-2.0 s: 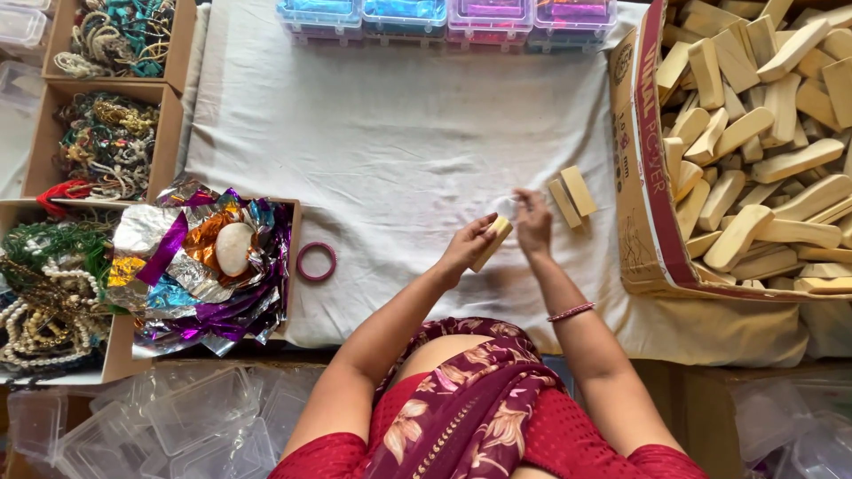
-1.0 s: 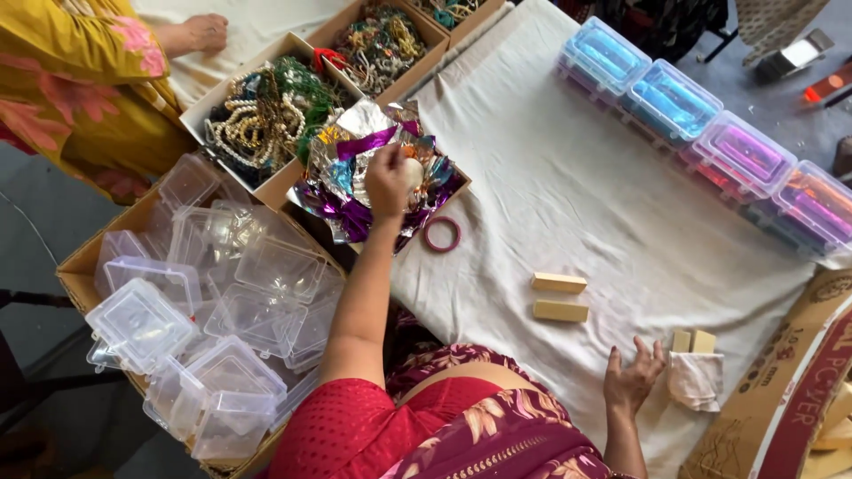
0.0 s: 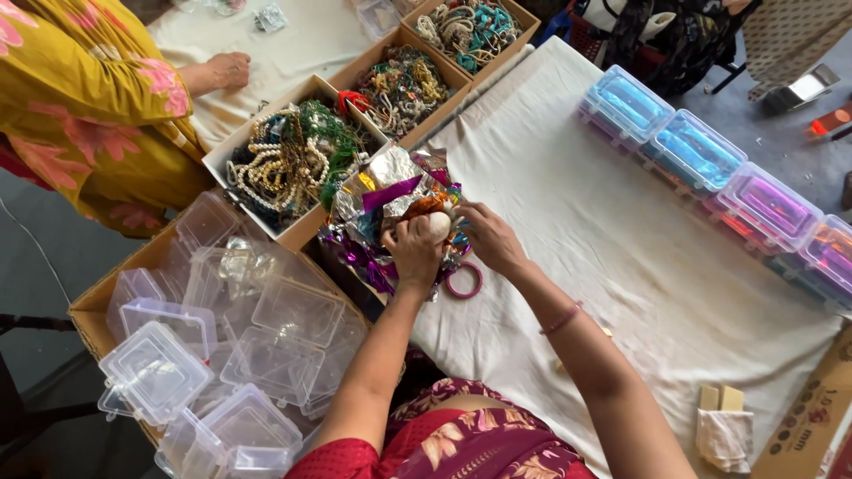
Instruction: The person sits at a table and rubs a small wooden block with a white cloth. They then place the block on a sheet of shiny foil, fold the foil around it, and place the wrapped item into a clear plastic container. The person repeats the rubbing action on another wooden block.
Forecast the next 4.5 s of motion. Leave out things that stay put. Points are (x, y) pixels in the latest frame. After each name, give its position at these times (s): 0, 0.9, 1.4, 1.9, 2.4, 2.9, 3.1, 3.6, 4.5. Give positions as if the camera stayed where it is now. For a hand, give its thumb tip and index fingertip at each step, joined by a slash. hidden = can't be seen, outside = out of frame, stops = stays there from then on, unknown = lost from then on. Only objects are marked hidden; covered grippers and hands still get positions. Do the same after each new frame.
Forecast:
small wooden block: (586, 344) (586, 344) (586, 344) (586, 344) (586, 344) (604, 372) (612, 360) (614, 380) (607, 377)
small wooden block: (577, 367) (577, 367) (577, 367) (577, 367) (577, 367) (584, 382) (586, 376) (579, 378) (585, 390)
orange and silver foil sheet: (429, 206) (494, 214) (594, 271) (599, 312) (595, 293) (584, 267) (579, 264) (564, 256) (572, 257)
left hand: (442, 238)/(425, 220) (442, 240)/(424, 216) (485, 240)/(469, 214) (583, 307)/(577, 270) (577, 303)/(568, 295) (552, 307)/(567, 277) (566, 317)/(567, 286) (556, 323)/(561, 287) (556, 320)/(565, 285)
right hand: (461, 227)/(457, 213) (532, 220)/(530, 218) (633, 308)/(633, 307) (617, 358)/(617, 352) (620, 347)/(629, 330) (610, 376)/(605, 359) (608, 376)/(609, 365) (589, 405)/(599, 395) (602, 398)/(613, 372)

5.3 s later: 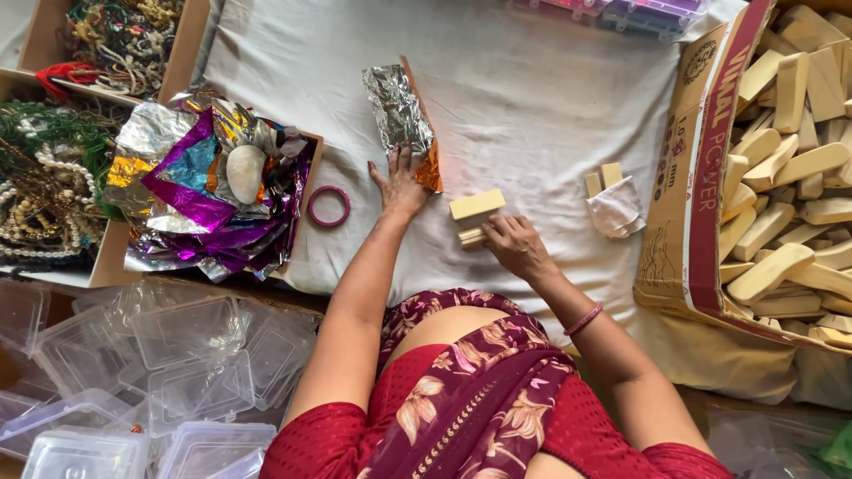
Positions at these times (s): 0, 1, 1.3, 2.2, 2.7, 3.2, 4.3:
small wooden block: (477, 205) (442, 231) (440, 180) (476, 201) (480, 205) (487, 208) hidden
small wooden block: (473, 237) (455, 241) (451, 190) (470, 216) (472, 215) (477, 217) hidden
orange and silver foil sheet: (402, 125) (414, 132) (477, 159) (483, 167) stops
left hand: (426, 188)/(421, 152) (441, 192)/(453, 161) (476, 216)/(487, 202) (453, 223)/(463, 189) (459, 220)/(473, 192) (458, 221)/(473, 195) (468, 198)/(463, 195)
right hand: (484, 245)/(488, 230) (462, 253)/(453, 216) (447, 214)/(444, 180) (475, 227)/(484, 194) (472, 231)/(492, 191) (492, 239)/(496, 233) (495, 216)/(483, 208)

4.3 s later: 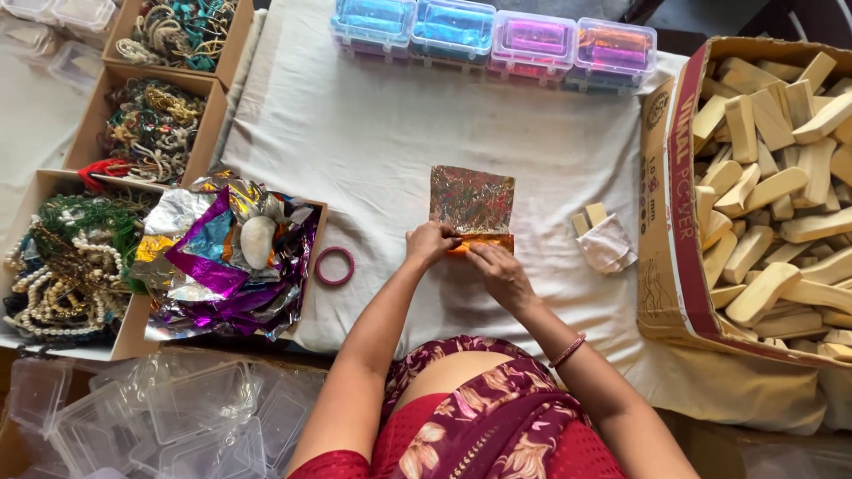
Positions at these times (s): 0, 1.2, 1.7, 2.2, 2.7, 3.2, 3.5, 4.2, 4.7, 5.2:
left hand: (461, 240)/(456, 237) (442, 229)/(437, 227) (457, 254)/(463, 239) (454, 240)/(463, 230) (452, 242)/(461, 227) (450, 258)/(461, 225) (455, 259)/(461, 204) (448, 234)/(454, 209) (449, 257)/(453, 228) (457, 252)/(457, 226)
right hand: (486, 253)/(475, 247) (480, 254)/(470, 239) (479, 247)/(469, 234) (482, 246)/(474, 232) (476, 239)/(468, 228) (480, 246)/(471, 228) (480, 238)/(467, 219) (480, 231)/(463, 209) (481, 244)/(470, 232) (480, 243)/(473, 227)

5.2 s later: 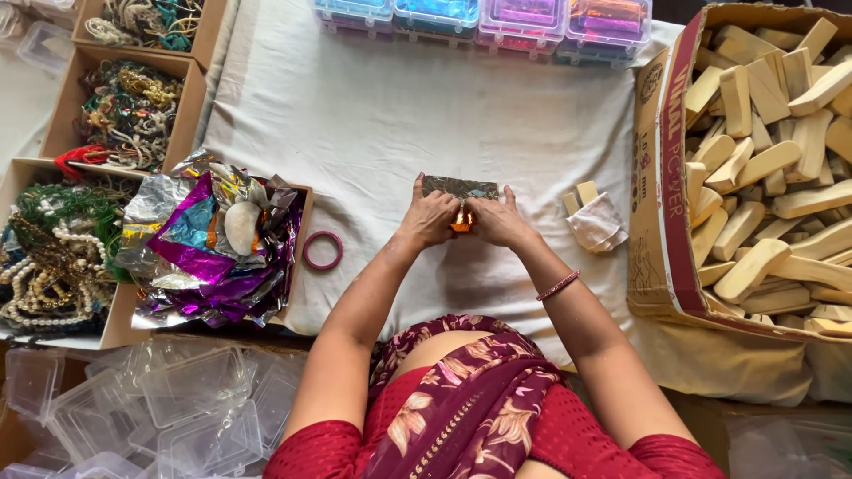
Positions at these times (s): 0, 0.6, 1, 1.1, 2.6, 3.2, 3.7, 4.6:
left hand: (453, 235)/(452, 209) (449, 219)/(452, 199) (445, 215)/(450, 196) (443, 212)/(450, 196) (450, 205)/(458, 202) (404, 213)/(392, 213) (169, 385)/(105, 422) (185, 416)/(180, 418)
right hand: (476, 226)/(469, 209) (477, 210)/(465, 203) (473, 209)/(461, 192) (472, 209)/(463, 194) (469, 210)/(464, 197) (480, 214)/(473, 196) (469, 224)/(468, 199) (476, 230)/(475, 203)

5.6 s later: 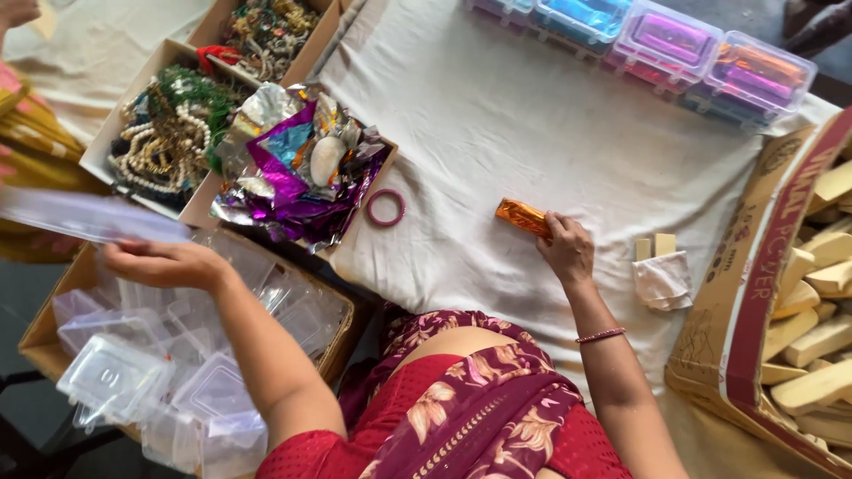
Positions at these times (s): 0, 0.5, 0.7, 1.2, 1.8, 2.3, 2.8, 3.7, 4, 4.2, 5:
orange and silver foil sheet: (524, 218) (594, 201) (600, 202) (510, 221) (526, 228) (529, 224) (532, 225) (531, 226) (535, 223) (536, 224) (500, 108)
clear plastic hinged container: (90, 217) (510, 185) (535, 209) (535, 200) (546, 199) (545, 202) (545, 202) (545, 202) (545, 202) (544, 204) (505, 103)
left hand: (134, 234)/(129, 227) (491, 217)/(498, 215) (482, 240)/(488, 241) (489, 257)/(480, 244) (510, 227)/(520, 220) (506, 221)/(523, 212) (514, 228)/(518, 217) (511, 223)/(514, 213) (516, 232)/(512, 212) (521, 232)/(515, 201) (482, 236)/(475, 205)
right hand: (541, 237)/(549, 212) (581, 228)/(601, 210) (590, 228)/(617, 206) (525, 243)/(530, 217) (537, 245)/(540, 225) (539, 242)/(544, 221) (542, 245)/(548, 231) (540, 250)/(552, 227) (542, 245)/(562, 222) (526, 262)/(543, 241) (512, 163)/(516, 160)

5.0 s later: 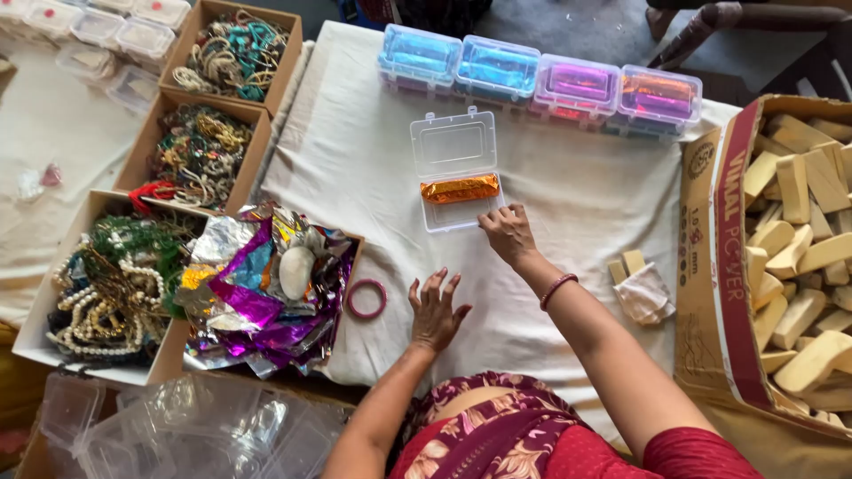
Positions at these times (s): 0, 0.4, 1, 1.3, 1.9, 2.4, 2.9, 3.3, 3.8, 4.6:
white cloth: (644, 294) (644, 294) (601, 286) (535, 293) (510, 288) (510, 295) (538, 269) (524, 279) (508, 303) (522, 283)
pair of wooden blocks: (626, 266) (626, 266) (589, 267) (516, 267) (529, 268) (535, 275) (510, 280) (520, 279) (528, 275) (535, 271)
left hand: (472, 305)/(457, 276) (476, 301)/(461, 274) (500, 299)/(486, 273) (518, 268)/(495, 242) (499, 269)/(510, 274) (500, 270)/(511, 277) (496, 269)/(507, 275) (498, 269)/(509, 280) (497, 276)/(515, 282) (502, 270)/(513, 264)
right hand: (480, 224)/(483, 220) (503, 254)/(509, 223) (585, 289)/(608, 269) (533, 300)/(532, 282) (501, 305)/(513, 264) (499, 317)/(510, 271) (500, 308)/(509, 266) (498, 314)/(511, 269) (494, 333)/(499, 289) (502, 323)/(513, 277)

